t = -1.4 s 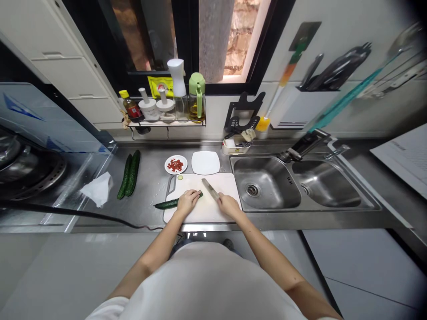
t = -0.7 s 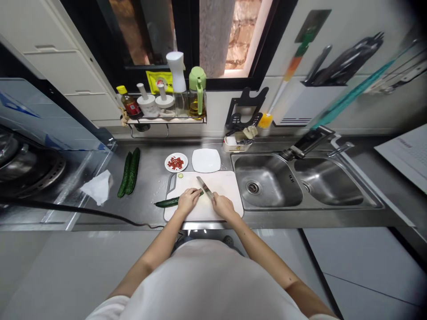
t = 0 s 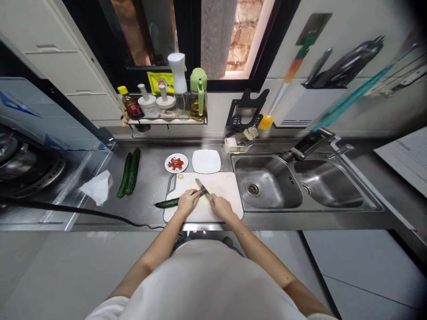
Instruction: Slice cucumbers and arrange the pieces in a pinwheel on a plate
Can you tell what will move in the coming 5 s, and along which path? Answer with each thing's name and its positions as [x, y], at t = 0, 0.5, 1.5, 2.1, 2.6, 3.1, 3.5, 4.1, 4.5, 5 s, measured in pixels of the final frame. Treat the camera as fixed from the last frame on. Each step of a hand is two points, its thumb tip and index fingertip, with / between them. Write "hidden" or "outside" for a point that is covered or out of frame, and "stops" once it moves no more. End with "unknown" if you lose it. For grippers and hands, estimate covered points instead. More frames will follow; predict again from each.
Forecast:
right hand: [212, 200]/[212, 199] [212, 200]/[212, 199] [217, 207]/[216, 206] [212, 201]/[211, 199] [216, 205]/[214, 203] [215, 205]/[213, 203] [214, 203]/[212, 201] [217, 206]/[214, 205] [212, 202]/[210, 200] [215, 205]/[213, 204]

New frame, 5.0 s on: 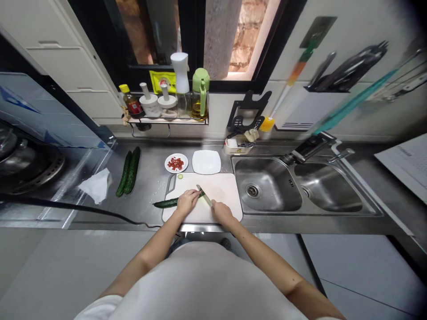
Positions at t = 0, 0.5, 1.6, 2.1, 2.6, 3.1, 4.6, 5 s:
kitchen knife: [209, 202] [205, 197] [207, 199] [204, 195] [204, 196] [208, 200] [212, 199] [217, 198]
left hand: [198, 196]/[201, 192] [198, 196]/[201, 192] [198, 196]/[202, 192] [198, 196]/[201, 192] [198, 196]/[201, 192] [198, 196]/[201, 192] [199, 195]/[202, 192] [192, 184]/[193, 183]
right hand: [215, 206]/[212, 205] [212, 203]/[209, 201] [212, 205]/[210, 203] [210, 201]/[207, 198] [210, 202]/[208, 199] [213, 207]/[211, 204] [218, 206]/[217, 205] [222, 202]/[220, 196]

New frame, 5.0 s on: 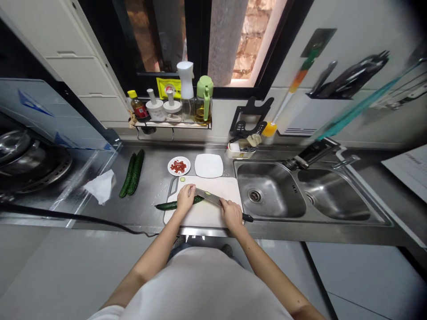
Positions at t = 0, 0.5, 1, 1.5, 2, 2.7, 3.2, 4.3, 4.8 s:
kitchen knife: [218, 202] [219, 204] [222, 204] [223, 203] [223, 203] [224, 202] [219, 197] [208, 199] [211, 204]
thin cucumber slice: [207, 193] [208, 194] [188, 185] [185, 179] stops
left hand: [194, 187]/[195, 186] [208, 196]/[208, 192] [186, 185]/[187, 183] [182, 180]/[182, 178] [186, 180]/[184, 179] [182, 181]/[182, 179] [197, 195]/[198, 193] [201, 199]/[202, 196] [201, 199]/[202, 197]
right hand: [223, 206]/[221, 200] [224, 208]/[222, 199] [228, 210]/[225, 200] [229, 210]/[227, 201] [230, 210]/[227, 201] [229, 208]/[227, 202] [223, 203]/[221, 201] [213, 205]/[213, 205] [217, 212]/[215, 210]

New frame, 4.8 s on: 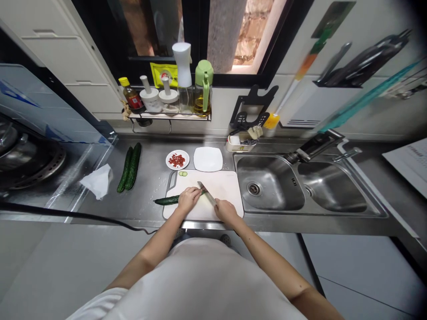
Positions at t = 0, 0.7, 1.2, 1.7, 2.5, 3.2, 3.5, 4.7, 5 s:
kitchen knife: [211, 198] [206, 193] [211, 199] [206, 193] stops
right hand: [217, 206]/[215, 204] [211, 199]/[210, 196] [217, 207]/[215, 205] [211, 199]/[209, 198] stops

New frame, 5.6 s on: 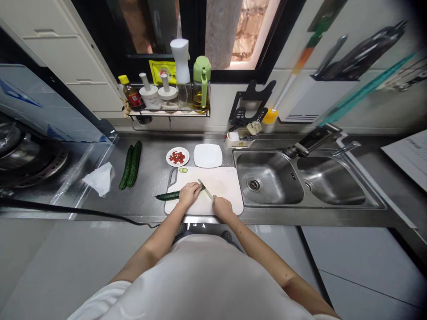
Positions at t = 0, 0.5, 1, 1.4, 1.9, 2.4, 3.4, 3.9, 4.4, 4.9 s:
kitchen knife: [210, 196] [204, 187] [210, 194] [215, 194] [218, 190] [219, 192] [227, 192] [227, 193] [221, 185] [208, 188]
thin cucumber slice: hidden hidden hidden hidden [211, 182] [209, 183] [186, 170] stops
left hand: [201, 188]/[201, 187] [201, 188]/[202, 187] [201, 187]/[202, 186] [199, 186]/[199, 186] [205, 181]/[205, 178] [210, 184]/[211, 180] [185, 171]/[185, 169] [186, 171]/[186, 170] [198, 181]/[198, 180] [200, 187]/[202, 186]
right hand: [217, 202]/[214, 201] [210, 192]/[207, 190] [215, 200]/[214, 199] [221, 199]/[219, 198] [222, 197]/[221, 187] [223, 197]/[220, 187] [232, 199]/[230, 190] [232, 201]/[230, 190] [222, 190]/[223, 194] [212, 193]/[213, 192]

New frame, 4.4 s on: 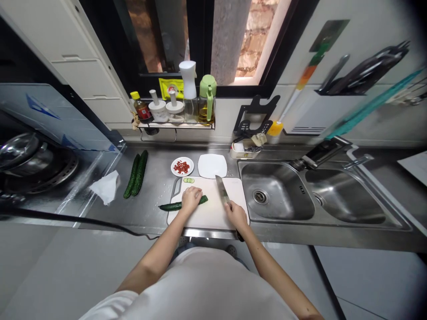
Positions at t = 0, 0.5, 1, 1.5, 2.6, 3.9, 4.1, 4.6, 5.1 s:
kitchen knife: [225, 197] [212, 200] [212, 201] [211, 201] [210, 202] [213, 206] [213, 206] [210, 202] [212, 205]
right hand: [227, 204]/[227, 207] [216, 206]/[216, 205] [216, 206]/[216, 205] [217, 208]/[215, 207] [218, 208]/[215, 208] [218, 212]/[216, 211] [219, 212]/[216, 211] [216, 208]/[213, 207] [218, 212]/[216, 211]

